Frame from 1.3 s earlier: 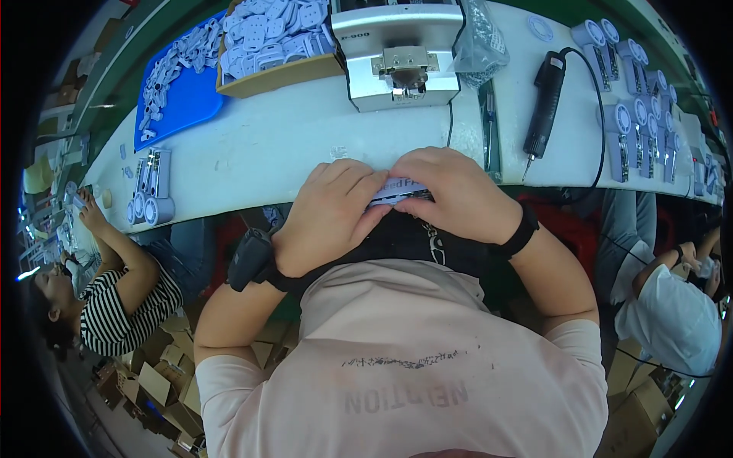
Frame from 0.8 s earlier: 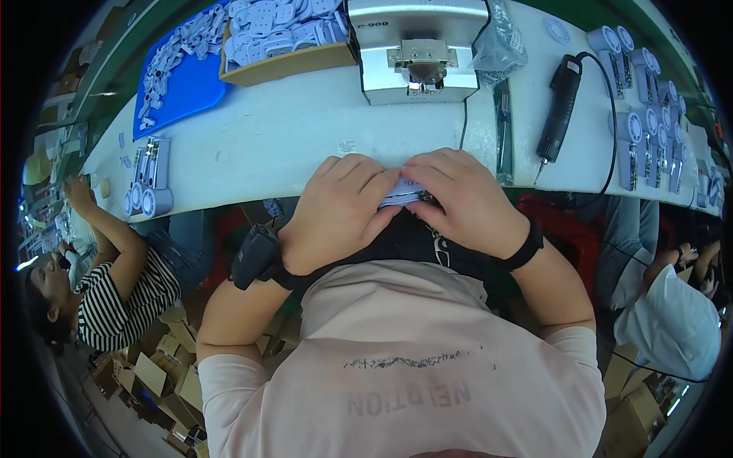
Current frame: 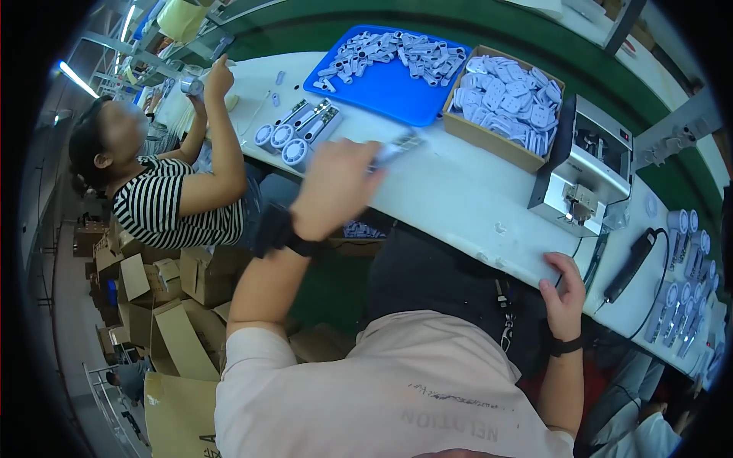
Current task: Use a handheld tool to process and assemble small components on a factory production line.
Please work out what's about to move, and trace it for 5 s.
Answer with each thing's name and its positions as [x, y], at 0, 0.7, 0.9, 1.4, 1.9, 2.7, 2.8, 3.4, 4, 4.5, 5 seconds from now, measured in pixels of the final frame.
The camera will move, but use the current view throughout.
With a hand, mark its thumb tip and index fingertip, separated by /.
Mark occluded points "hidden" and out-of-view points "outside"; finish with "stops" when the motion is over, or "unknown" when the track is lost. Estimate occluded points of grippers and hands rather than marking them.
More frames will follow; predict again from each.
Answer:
black electric screwdriver: [630, 267] [632, 256] [654, 299] [662, 333] [676, 341] [635, 269] [667, 289] [644, 286] [669, 187] [691, 246] [692, 243]
lavender handheld fan body: [387, 155] [327, 143] stops
lavender handheld fan body: [661, 311] [661, 311] [661, 311] [661, 311] [629, 315] [532, 264] [529, 258] [530, 247] [516, 253] [522, 253] [525, 255]
small lavender cover plate: hidden hidden hidden hidden [506, 129] [563, 268] [558, 261] [538, 241] [544, 251] [550, 253] [553, 254]
left hand: [385, 172]/[385, 158] [412, 190]/[414, 172] [400, 190]/[404, 173] [460, 100]/[457, 80] [499, 129]/[514, 119] [553, 272]/[576, 259] [546, 272]/[569, 255] [527, 254]/[545, 229] [538, 264]/[556, 241] [547, 267]/[561, 239] [550, 267]/[565, 241]
right hand: [544, 282]/[551, 257] [617, 266]/[627, 268] [631, 291]/[637, 286] [647, 324]/[653, 329] [640, 328]/[660, 321] [593, 285]/[616, 250] [626, 297]/[643, 261] [604, 283]/[629, 259] [617, 175]/[639, 160] [658, 230]/[682, 190] [643, 245]/[678, 192]

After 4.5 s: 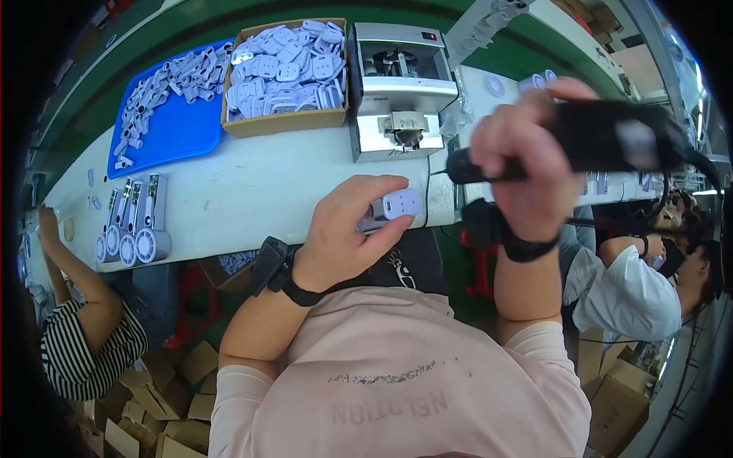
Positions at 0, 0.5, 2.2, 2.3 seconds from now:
black electric screwdriver: [573, 140] [583, 162] [592, 180] [592, 179]
right hand: [514, 130]/[530, 71] [493, 175]/[525, 83] [518, 205]/[544, 103] [520, 205]/[546, 102]

